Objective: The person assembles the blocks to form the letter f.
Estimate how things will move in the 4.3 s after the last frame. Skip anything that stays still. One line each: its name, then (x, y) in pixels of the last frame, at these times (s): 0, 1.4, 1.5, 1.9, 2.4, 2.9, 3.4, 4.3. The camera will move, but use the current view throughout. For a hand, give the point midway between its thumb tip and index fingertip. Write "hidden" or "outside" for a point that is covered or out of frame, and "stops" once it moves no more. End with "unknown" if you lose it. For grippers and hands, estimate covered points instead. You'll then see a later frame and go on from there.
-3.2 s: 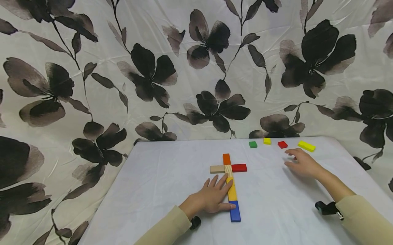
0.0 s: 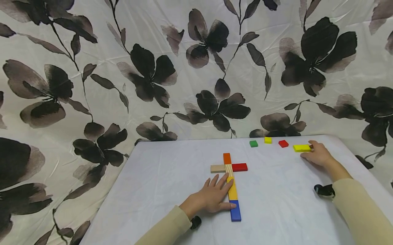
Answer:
long yellow block: (302, 148) (302, 147) (301, 147) (296, 145) (285, 146) (273, 147) (261, 147) (244, 147)
right hand: (300, 147) (296, 147) (296, 147) (288, 146) (277, 146) (266, 147) (254, 147) (238, 147)

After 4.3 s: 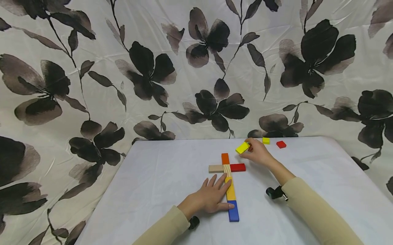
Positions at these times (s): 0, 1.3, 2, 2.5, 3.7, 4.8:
long yellow block: (243, 148) (236, 148) (234, 149) (231, 148) (228, 148) (228, 148)
right hand: (236, 147) (229, 148) (230, 148) (226, 146) (224, 146) (223, 146)

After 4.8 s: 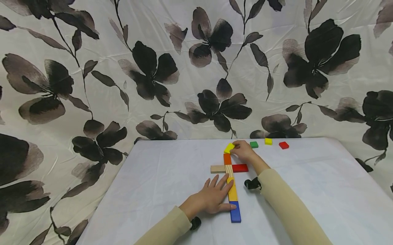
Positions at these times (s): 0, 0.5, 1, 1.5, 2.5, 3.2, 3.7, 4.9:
small green block: (254, 144) (254, 144) (254, 144) (254, 144) (254, 144) (254, 145) (254, 146) (240, 144)
right hand: (225, 147) (225, 147) (227, 146) (234, 150) (249, 145) (247, 144) (247, 146) (233, 144)

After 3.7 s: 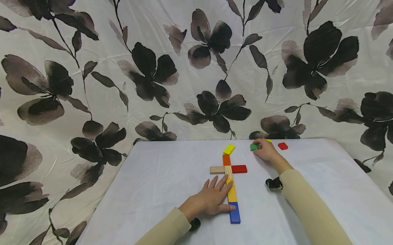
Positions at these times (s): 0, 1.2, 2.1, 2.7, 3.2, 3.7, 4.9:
small green block: (254, 147) (240, 145) stops
right hand: (246, 147) (232, 144) (234, 144) (232, 144) (232, 144) (233, 143) (247, 149)

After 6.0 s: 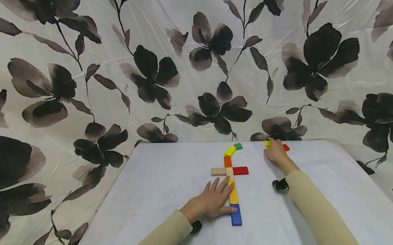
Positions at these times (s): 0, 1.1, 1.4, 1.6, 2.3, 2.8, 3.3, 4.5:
small yellow block: (268, 144) (264, 147) (257, 146) (252, 146) (247, 145) stops
right hand: (261, 143) (257, 146) (251, 145) (247, 146) (241, 146) stops

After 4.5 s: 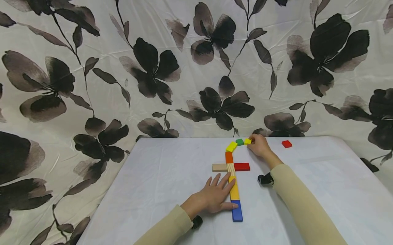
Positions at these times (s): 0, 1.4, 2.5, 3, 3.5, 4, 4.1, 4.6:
small red block: (287, 144) (287, 144) (287, 144) (287, 144) (287, 143) (286, 144) (286, 144) (278, 146)
right hand: (242, 142) (250, 149) (278, 149) (283, 145) (282, 144) (281, 145) (280, 145) (271, 147)

